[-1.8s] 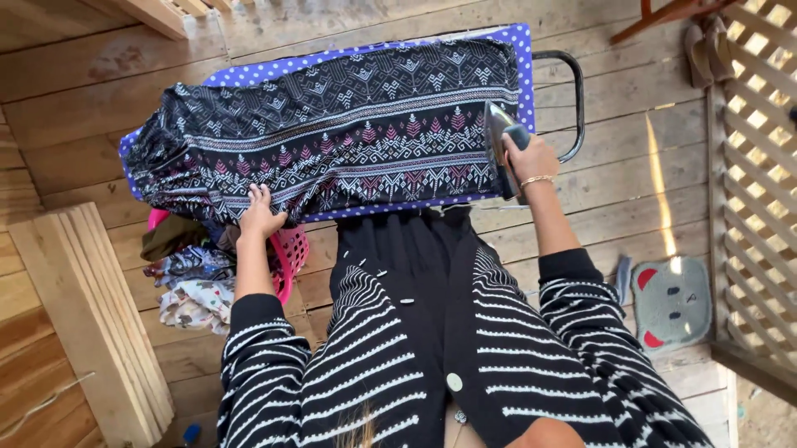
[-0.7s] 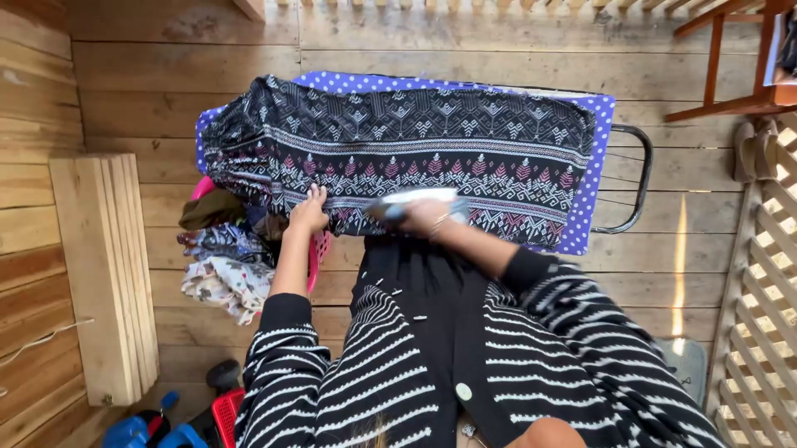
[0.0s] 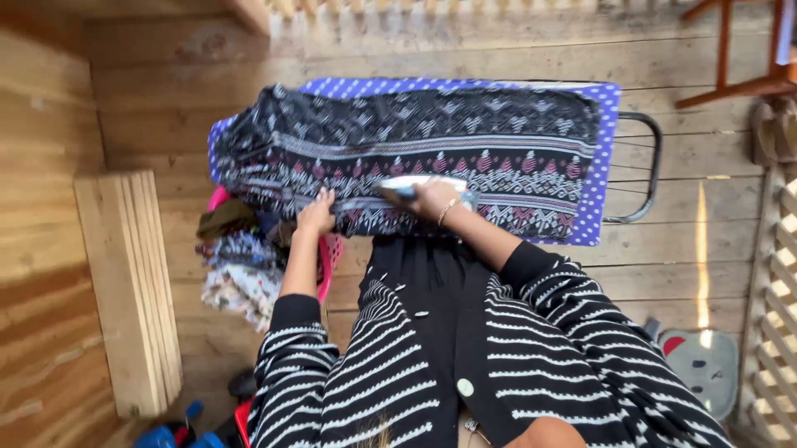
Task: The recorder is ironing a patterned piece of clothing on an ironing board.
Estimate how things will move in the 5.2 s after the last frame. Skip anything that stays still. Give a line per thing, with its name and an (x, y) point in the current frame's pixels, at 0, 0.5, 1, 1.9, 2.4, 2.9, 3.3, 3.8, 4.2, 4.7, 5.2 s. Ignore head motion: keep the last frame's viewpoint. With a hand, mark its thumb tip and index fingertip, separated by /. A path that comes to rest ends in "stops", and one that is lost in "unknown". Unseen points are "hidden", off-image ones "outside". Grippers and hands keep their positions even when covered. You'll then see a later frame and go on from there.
blue-grey and white clothes iron: (426, 194) (617, 139) (608, 187) (600, 205) stops
black patterned trousers: (405, 159) (405, 159) (405, 159) (474, 222) (143, 116) (416, 85) (438, 166) (415, 168) (419, 149) (417, 166) (414, 164)
left hand: (331, 216)/(334, 187) (335, 199)/(333, 178) (326, 178)/(320, 154) (255, 175)/(258, 170) unknown
right hand: (402, 202)/(416, 194) (622, 118)/(641, 136) (605, 168)/(636, 164) (648, 187)/(644, 180) (401, 32)/(390, 18) (704, 104)/(699, 99) (621, 198)/(620, 185) (565, 234)/(553, 229) (557, 231)/(571, 222) (551, 214)/(555, 216) (518, 220)/(531, 221)

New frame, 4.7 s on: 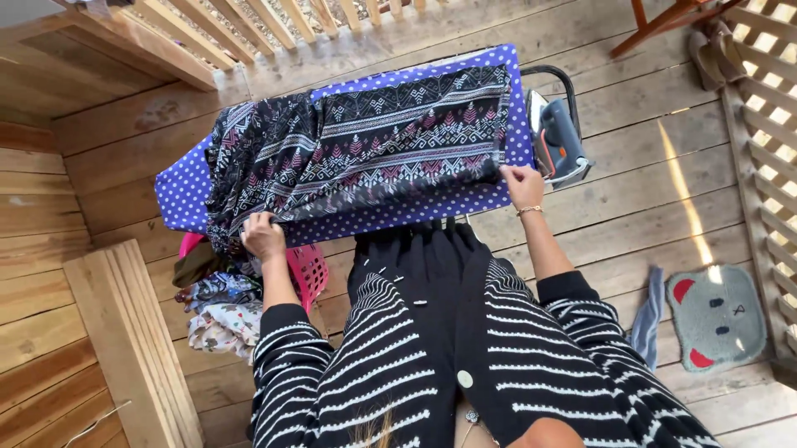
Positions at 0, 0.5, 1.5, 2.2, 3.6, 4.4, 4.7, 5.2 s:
blue-grey and white clothes iron: (557, 138) (557, 138) hidden hidden hidden hidden hidden (489, 117)
black patterned trousers: (361, 152) (358, 151) (393, 112) (353, 147) (296, 156) outside (178, 83) (218, 82)
left hand: (272, 218)/(273, 213) (269, 215)/(271, 209) (524, 32)/(524, 20) (195, 220)/(181, 217) (154, 164)/(119, 149) outside/(56, 363) outside (317, 156)/(323, 149)
right hand: (500, 167)/(507, 168) (472, 181)/(485, 179) (614, 111)/(613, 96) (400, 186)/(403, 154) (393, 193)/(428, 167) (518, 130)/(545, 109) (503, 100)/(513, 102) (491, 94)/(505, 83)

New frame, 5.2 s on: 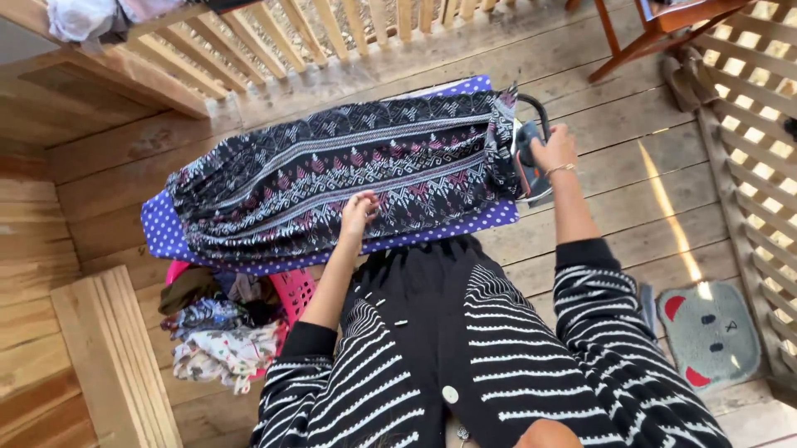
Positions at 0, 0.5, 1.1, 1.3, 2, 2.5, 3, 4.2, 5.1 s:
blue-grey and white clothes iron: (530, 157) (559, 155) (441, 164) (434, 173) (423, 225) (306, 242) (300, 243) (237, 222) (269, 170)
black patterned trousers: (349, 172) (349, 172) (349, 172) (349, 172) (352, 188) (366, 175) (346, 188) (337, 180) (338, 183)
left hand: (369, 198)/(374, 191) (373, 235)/(350, 210) (347, 251)/(299, 247) (334, 244)/(318, 252) (250, 239)/(260, 223) (232, 258)/(219, 242) (220, 229)/(214, 233) (213, 229)/(214, 231) (209, 220)/(214, 218)
right hand: (534, 137)/(548, 127) (540, 159)/(559, 156) (441, 167)/(457, 163) (428, 177)/(449, 169) (413, 234)/(426, 217) (285, 258)/(295, 242) (289, 258)/(287, 243) (217, 233)/(233, 222) (255, 186)/(278, 169)

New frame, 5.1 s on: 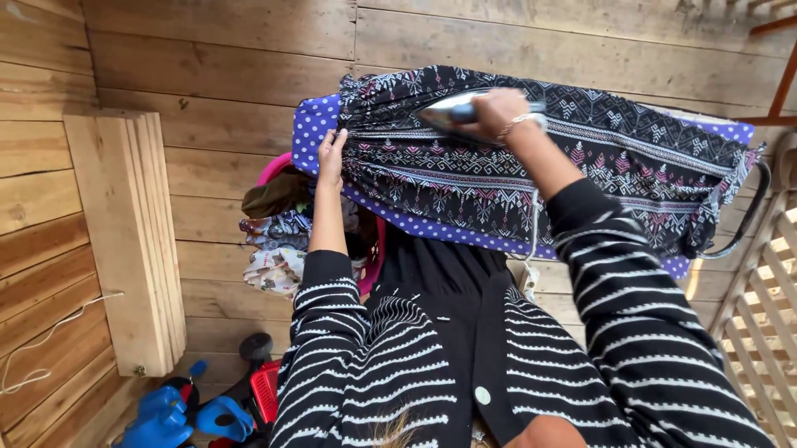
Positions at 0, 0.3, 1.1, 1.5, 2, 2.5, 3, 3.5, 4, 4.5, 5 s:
blue-grey and white clothes iron: (476, 116) (419, 125) (593, 150) (486, 223) (647, 235) (447, 202) (559, 190) (638, 230) (685, 238) (583, 227) (703, 207)
black patterned trousers: (536, 162) (536, 157) (545, 162) (546, 169) (562, 167) (568, 157) (580, 155) (567, 153) (575, 153) (582, 154) (575, 150)
left hand: (345, 128)/(345, 125) (345, 129)/(348, 126) (366, 135)/(357, 140) (374, 141)/(358, 142) (367, 170)/(351, 164) (358, 170)/(351, 172) (366, 162)/(365, 152) (445, 172)/(448, 163) (453, 178)/(456, 168) (455, 178)/(458, 170) (535, 192)/(543, 178)
right hand: (452, 128)/(482, 117) (389, 132)/(411, 125) (589, 136)/(599, 146) (471, 235)/(480, 222) (643, 229)/(660, 230) (414, 212)/(427, 197) (549, 191)/(556, 186) (625, 228)/(633, 230) (672, 240)/(686, 232) (558, 245)/(572, 231) (721, 190)/(714, 206)

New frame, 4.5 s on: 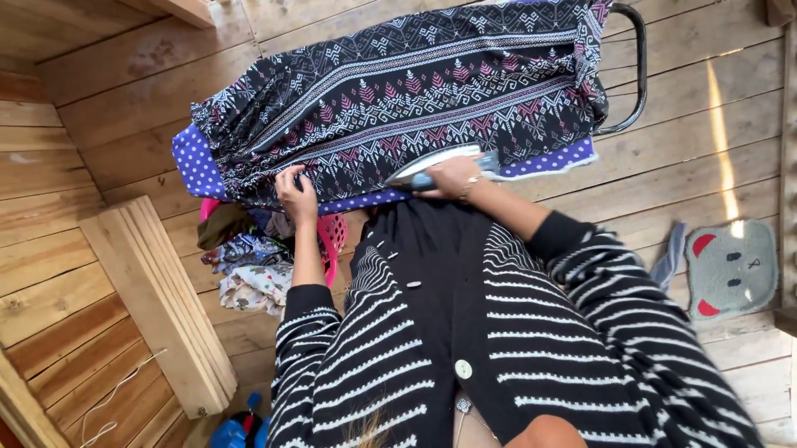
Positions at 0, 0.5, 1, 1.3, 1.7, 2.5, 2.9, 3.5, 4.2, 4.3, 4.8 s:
blue-grey and white clothes iron: (441, 171) (551, 101) (522, 142) (468, 118) (435, 51) (369, 60) (353, 118) (489, 34) (473, 24) (451, 34) (337, 110)
black patterned trousers: (405, 106) (392, 105) (393, 109) (390, 113) (386, 113) (390, 118) (392, 109) (379, 97) (372, 105) (367, 103) (384, 102)
left hand: (302, 175)/(301, 167) (380, 158)/(377, 142) (386, 171)/(385, 167) (389, 178)/(386, 175) (384, 177)/(380, 179) (236, 143)/(205, 149) (228, 151)/(207, 151) (225, 141)/(221, 148) (228, 160)/(204, 159) (225, 157)/(205, 157) (232, 159)/(209, 155)
right hand: (419, 197)/(438, 179) (549, 78)/(565, 95) (511, 129)/(533, 132) (439, 126)/(449, 110) (412, 50)/(431, 37) (338, 62)/(373, 60) (319, 119)/(343, 112) (476, 8)/(495, 28) (448, 13)/(485, 13) (419, 32)/(451, 28) (306, 116)/(324, 110)

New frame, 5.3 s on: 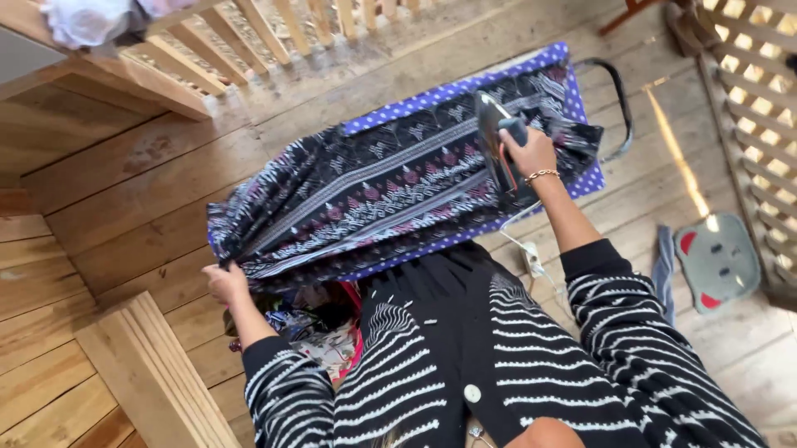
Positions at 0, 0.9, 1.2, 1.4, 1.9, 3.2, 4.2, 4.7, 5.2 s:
blue-grey and white clothes iron: (501, 141) (651, 120) (638, 129) (651, 124) (638, 131) stops
black patterned trousers: (398, 180) (408, 170) (406, 183) (401, 185) (405, 189) (392, 175) (393, 203) (403, 188) (403, 188)
left hand: (233, 258)/(216, 264) (376, 236)/(365, 219) (342, 248)/(343, 246) (360, 261)/(345, 259) (376, 258)/(369, 261) (338, 263)/(346, 274) (366, 265)/(346, 262) (415, 236)/(386, 220) (413, 234)/(383, 217)
right hand: (500, 132)/(511, 138) (645, 99)/(662, 107) (624, 113)/(645, 112) (638, 110)/(662, 93) (565, 186)/(575, 178) (562, 167)/(576, 152) (535, 102)/(547, 88) (520, 144)/(519, 124) (598, 133)/(620, 104)

